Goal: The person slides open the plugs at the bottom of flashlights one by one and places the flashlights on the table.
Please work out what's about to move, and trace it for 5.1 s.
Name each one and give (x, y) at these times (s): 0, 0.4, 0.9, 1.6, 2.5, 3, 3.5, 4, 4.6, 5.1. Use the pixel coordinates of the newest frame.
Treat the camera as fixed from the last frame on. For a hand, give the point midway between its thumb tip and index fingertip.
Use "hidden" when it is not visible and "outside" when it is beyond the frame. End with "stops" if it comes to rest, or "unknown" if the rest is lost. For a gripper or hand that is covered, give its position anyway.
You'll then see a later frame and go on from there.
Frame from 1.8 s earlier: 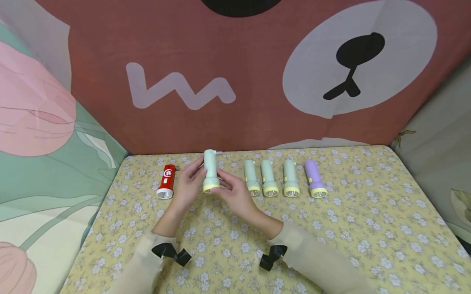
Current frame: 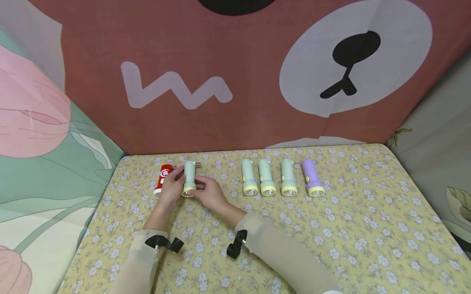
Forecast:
left hand: (185, 170) (184, 170) (184, 170) (183, 170) (183, 171) (182, 170) (181, 166) (187, 162) (207, 166) (227, 169)
right hand: (190, 183) (189, 183) (189, 183) (188, 186) (188, 185) (188, 185) (187, 186) (194, 189) (222, 194) (241, 187)

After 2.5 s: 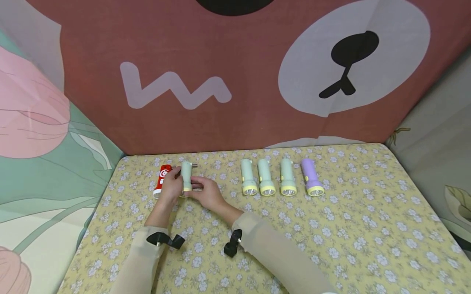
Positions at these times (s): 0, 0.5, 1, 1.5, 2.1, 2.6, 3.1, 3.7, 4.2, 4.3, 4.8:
left hand: (182, 171) (182, 171) (181, 166) (186, 162) (206, 166) (227, 169) (239, 166) stops
right hand: (188, 185) (188, 185) (187, 186) (194, 189) (222, 194) (240, 187) (242, 184) (243, 184) (246, 180) stops

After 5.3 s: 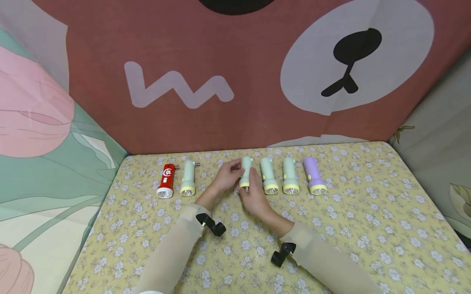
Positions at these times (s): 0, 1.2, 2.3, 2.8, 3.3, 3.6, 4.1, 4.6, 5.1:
mint green flashlight with yellow rim: (246, 173) (241, 173) (237, 177) (237, 177) (237, 177) (238, 177) (238, 179) (239, 180) (241, 182)
left hand: (245, 164) (239, 163) (234, 160) (233, 160) (233, 159) (234, 159) (235, 161) (239, 164) (241, 170)
right hand: (248, 176) (241, 178) (238, 185) (239, 186) (239, 185) (240, 183) (242, 182) (241, 184) (241, 187)

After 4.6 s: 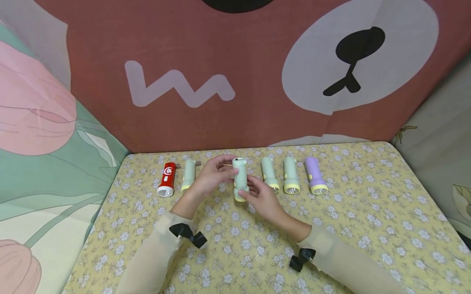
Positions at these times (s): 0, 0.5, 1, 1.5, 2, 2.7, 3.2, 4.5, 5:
left hand: (239, 163) (242, 169) (241, 174) (241, 168) stops

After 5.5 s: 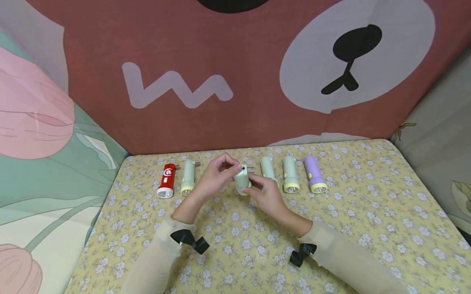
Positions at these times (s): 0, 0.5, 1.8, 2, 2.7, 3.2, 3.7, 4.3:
mint green flashlight with yellow rim: (242, 180) (243, 178) (239, 174) (239, 173) (238, 172) (239, 167) (232, 166) (222, 171)
left hand: (241, 168) (243, 170) (235, 158) (233, 156) (230, 156) (233, 155) (228, 156) (218, 161)
right hand: (242, 182) (243, 180) (244, 179) (244, 181) (246, 184) (244, 178) (236, 176) (225, 180)

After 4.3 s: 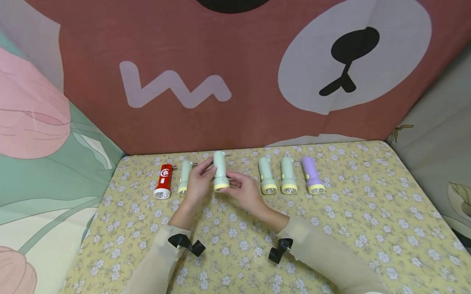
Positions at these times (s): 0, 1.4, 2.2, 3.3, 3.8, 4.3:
mint green flashlight with yellow rim: (220, 171) (215, 175) stops
left hand: (216, 162) (210, 165) stops

